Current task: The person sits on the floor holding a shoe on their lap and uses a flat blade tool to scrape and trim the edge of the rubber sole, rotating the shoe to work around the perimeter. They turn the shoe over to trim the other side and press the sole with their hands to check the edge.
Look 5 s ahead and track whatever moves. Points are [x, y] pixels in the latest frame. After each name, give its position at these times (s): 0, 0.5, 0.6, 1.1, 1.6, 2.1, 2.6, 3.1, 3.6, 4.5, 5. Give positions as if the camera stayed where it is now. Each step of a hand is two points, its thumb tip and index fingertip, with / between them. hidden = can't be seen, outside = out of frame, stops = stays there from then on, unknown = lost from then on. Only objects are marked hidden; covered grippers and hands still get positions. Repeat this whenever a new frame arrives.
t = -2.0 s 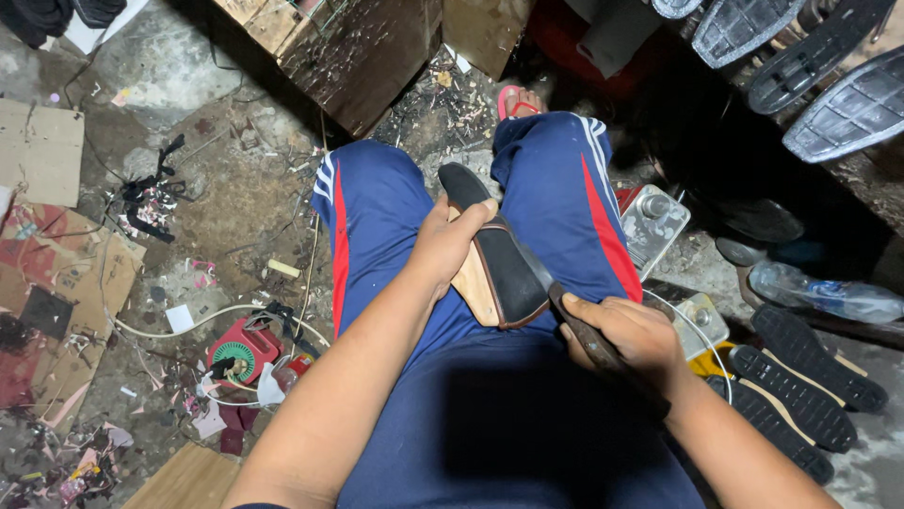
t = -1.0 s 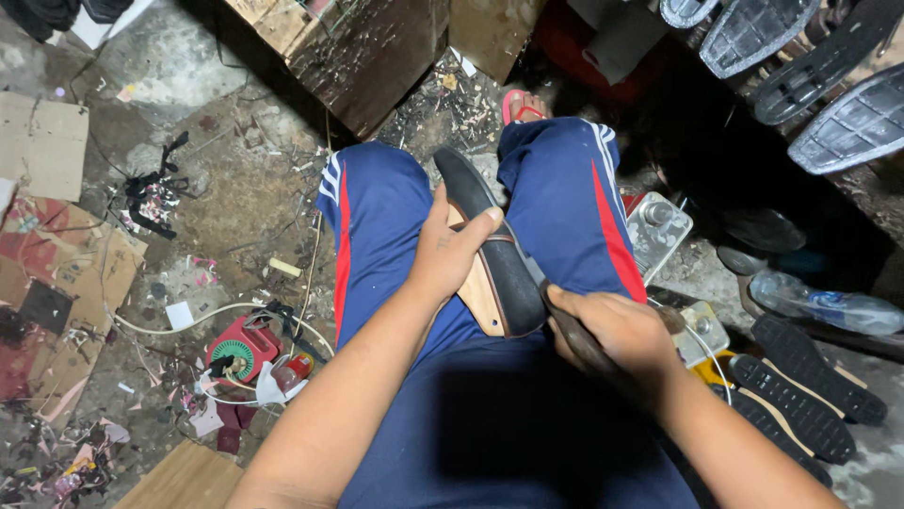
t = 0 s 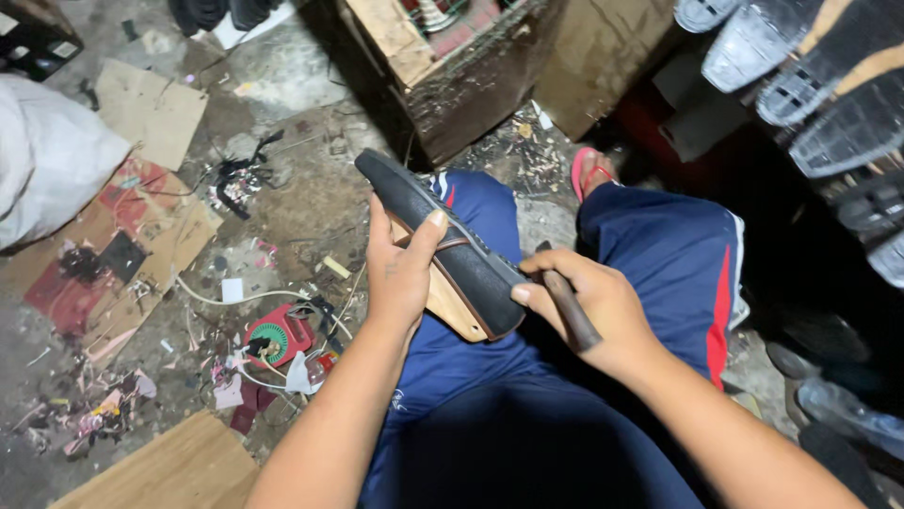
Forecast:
black strapped shoe on wooden last: [444, 252] [423, 239] [425, 240] [422, 240] [430, 249] [430, 252] [480, 294] [502, 316] [503, 316] [503, 307] [489, 277]
cobbler's hammer with flat metal blade: [569, 305] [540, 293] [536, 305] [581, 323] [543, 272] [550, 278] [610, 322] [626, 333] [621, 330] [625, 322] [655, 381]
left hand: [441, 215]/[408, 171] [414, 202]/[386, 167] [411, 202]/[388, 168] [412, 200]/[387, 165] [402, 201]/[408, 194] [389, 196]/[415, 206] [511, 367]/[441, 232] [560, 373]/[516, 283] [558, 375]/[524, 286] [565, 371]/[546, 279] [535, 332]/[524, 231]
right hand: [519, 296]/[529, 270] [499, 302]/[502, 260] [511, 305]/[506, 267] [531, 315]/[533, 265] [494, 277]/[495, 235] [496, 303]/[502, 233] [529, 344]/[541, 268] [563, 335]/[558, 280] [566, 336]/[564, 284] [568, 298]/[597, 251] [599, 382]/[618, 309]

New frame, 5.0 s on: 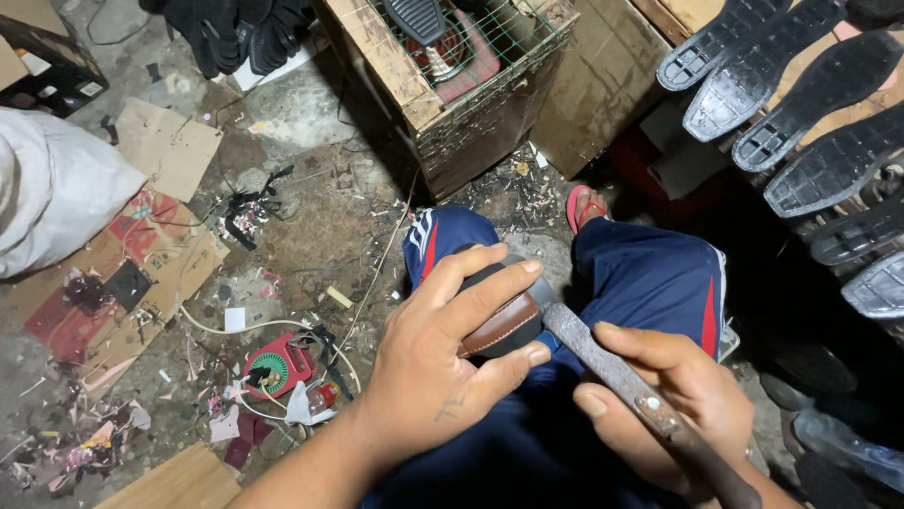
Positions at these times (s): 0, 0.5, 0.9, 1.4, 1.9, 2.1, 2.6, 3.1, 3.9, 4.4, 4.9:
black strapped shoe on wooden last: [497, 308] [498, 312] [487, 299] [484, 301] [496, 307] [488, 304] [483, 302] [499, 315] [507, 332] [497, 321] [493, 320]
cobbler's hammer with flat metal blade: [650, 407] [628, 392] [624, 387] [625, 383] [624, 373] [614, 398] [620, 368] [630, 365] [670, 291] [674, 353] [641, 337]
left hand: [539, 358]/[529, 267] [537, 358]/[536, 275] [520, 340]/[515, 257] [523, 342]/[509, 249] [536, 350]/[523, 256] [522, 348]/[509, 251] [519, 344]/[502, 245] [534, 360]/[517, 255] [533, 392]/[515, 302] [516, 375]/[515, 281] [507, 378]/[509, 283]
right hand: [598, 408]/[613, 339] [568, 367]/[578, 302] [564, 377]/[570, 309] [572, 370]/[577, 300] [562, 358]/[576, 296] [561, 382]/[576, 324] [565, 358]/[577, 289] [576, 352]/[590, 283] [602, 276]/[605, 194] [609, 359]/[609, 294] [585, 333]/[583, 280]

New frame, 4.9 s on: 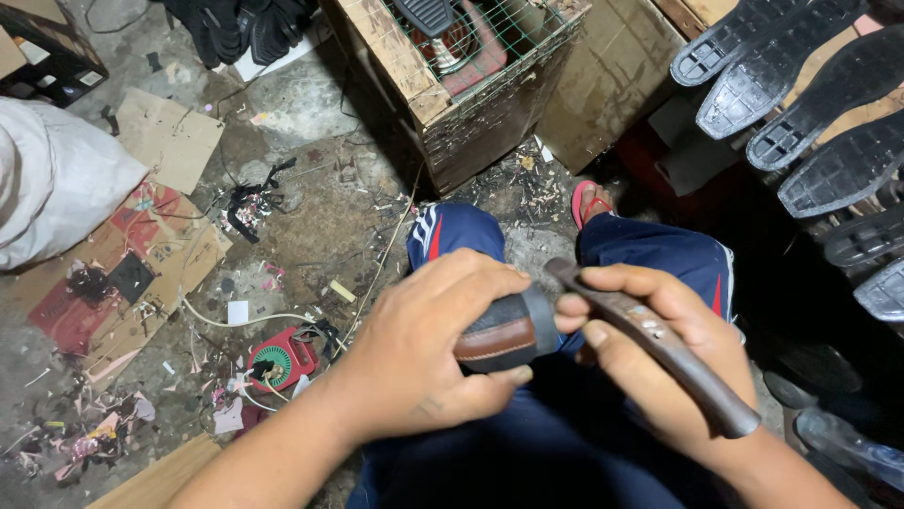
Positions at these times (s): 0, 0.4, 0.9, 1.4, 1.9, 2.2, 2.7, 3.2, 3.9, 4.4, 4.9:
black strapped shoe on wooden last: [503, 322] [502, 327] [500, 325] [503, 322] [504, 336] [550, 341] [528, 382] [480, 307] [479, 309] [477, 306] [484, 309]
cobbler's hammer with flat metal blade: [653, 339] [701, 432] [678, 445] [697, 416] [690, 412] [665, 364] [659, 420] [636, 324] [594, 305] [583, 284] [543, 185]
left hand: [516, 380]/[520, 285] [516, 386]/[533, 288] [521, 382]/[534, 292] [527, 376]/[537, 284] [530, 394]/[540, 301] [582, 420]/[545, 308] [466, 286]/[464, 268] [479, 218]/[473, 181] [434, 181]/[465, 210] [434, 186]/[465, 212] [441, 196]/[470, 216]
right hand: [595, 335]/[593, 280] [621, 432]/[616, 351] [594, 420]/[586, 357] [585, 407]/[587, 352] [596, 414]/[579, 352] [596, 369]/[628, 274] [592, 427]/[570, 353] [597, 355]/[615, 313] [557, 318]/[561, 321] [539, 293]/[548, 295] [500, 206]/[507, 217]

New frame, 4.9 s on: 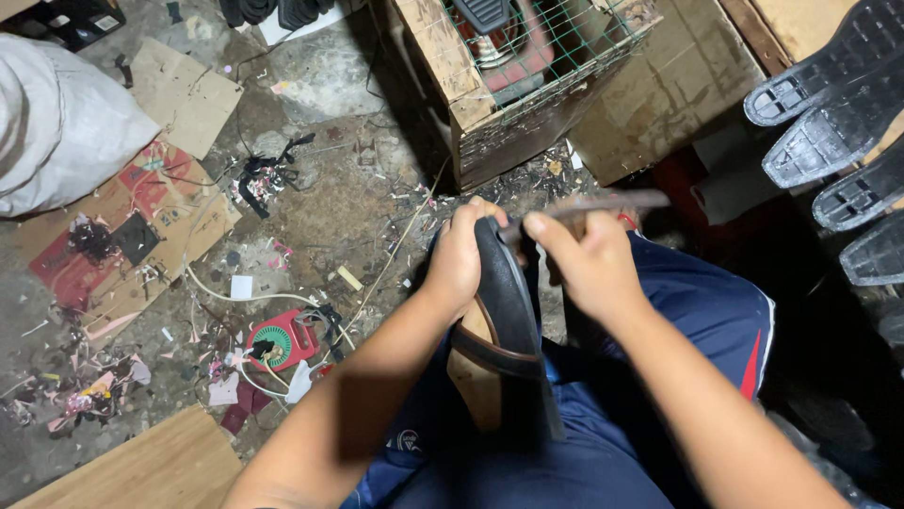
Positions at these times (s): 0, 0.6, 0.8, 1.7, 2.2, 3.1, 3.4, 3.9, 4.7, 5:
black strapped shoe on wooden last: [503, 328] [573, 333] [600, 357] [595, 351] [580, 362] [564, 371] [569, 367] [572, 367] [570, 376] [569, 383]
cobbler's hammer with flat metal blade: [585, 208] [728, 321] [784, 376] [789, 433] [777, 434] [718, 387] [699, 346] [645, 297] [639, 300] [599, 290]
left hand: [471, 204]/[500, 228] [622, 392]/[587, 284] [626, 400]/[632, 313] [620, 425]/[633, 338] [602, 434]/[617, 355] [522, 302]/[511, 264] [522, 295]/[514, 268] [526, 292]/[519, 269] [519, 299]/[515, 278] [523, 308]/[517, 284]
right hand: [536, 225]/[541, 236] [697, 321]/[673, 320] [700, 376]/[687, 358] [700, 429]/[700, 403] [693, 450]/[702, 448] [633, 407]/[645, 401] [617, 376]/[628, 372] [587, 347]/[598, 341] [578, 332]/[584, 334] [554, 354]/[575, 331]

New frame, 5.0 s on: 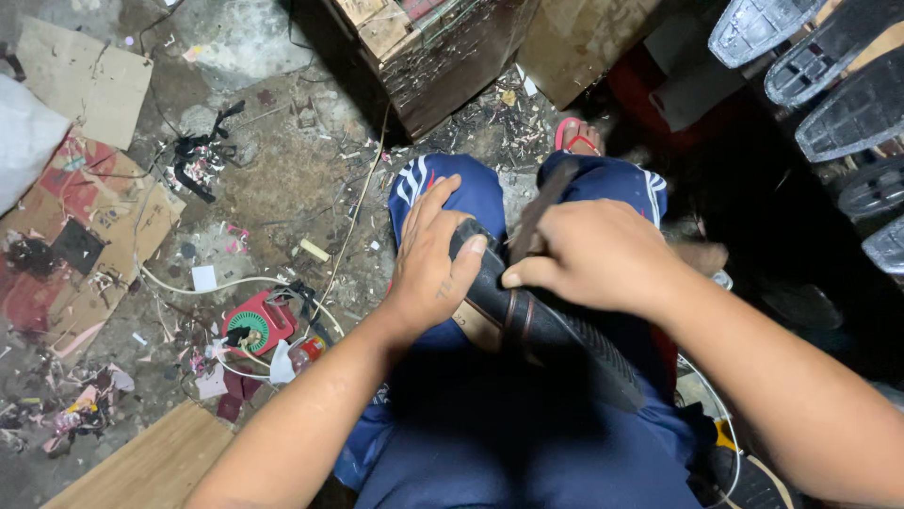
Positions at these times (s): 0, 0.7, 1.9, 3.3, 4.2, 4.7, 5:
black strapped shoe on wooden last: [534, 314] [510, 255] [555, 229] [704, 234] [623, 315] [517, 299] [499, 300]
cobbler's hammer with flat metal blade: [542, 209] [691, 203] [647, 299] [650, 343] stops
left hand: [476, 245]/[468, 222] [468, 220]/[449, 198] [498, 280]/[475, 206] [572, 341]/[580, 289] [549, 245]/[570, 177] [452, 191]/[562, 209] [433, 193]/[539, 212]
right hand: [511, 287]/[532, 260] [647, 277]/[630, 219] [626, 349]/[645, 303] [685, 350]/[672, 269] [671, 381]/[640, 300] [583, 432]/[551, 324] [563, 435]/[546, 330]

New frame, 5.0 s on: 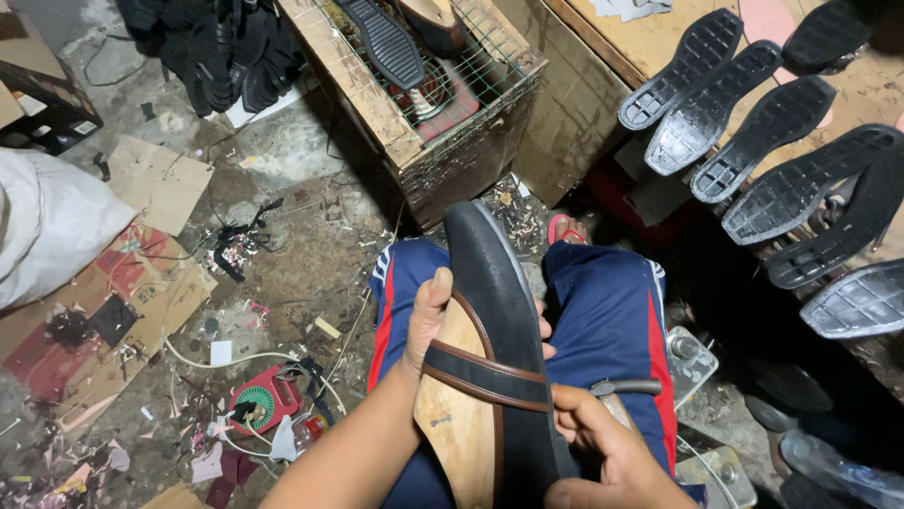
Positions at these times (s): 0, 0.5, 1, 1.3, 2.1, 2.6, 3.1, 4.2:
black strapped shoe on wooden last: [492, 361] [525, 341] [534, 356] [527, 357] [494, 288] [518, 313] [521, 318] [523, 323]
cobbler's hammer with flat metal blade: [619, 396] [619, 396] [619, 396] [619, 396] [619, 396] [629, 455] [598, 436] [572, 444]
left hand: [438, 269]/[521, 284] [515, 386]/[522, 319] [535, 398]/[534, 331] [537, 400]/[534, 332] [510, 298]/[535, 317] [544, 318]/[545, 324] [546, 319]/[543, 328] [542, 303]/[549, 327]
right hand: [554, 496]/[536, 394] [570, 422]/[595, 333] [557, 407]/[578, 343] [565, 404]/[589, 354] [555, 446]/[577, 402] [614, 458]/[620, 427] [553, 421]/[583, 414] [550, 413]/[583, 432]

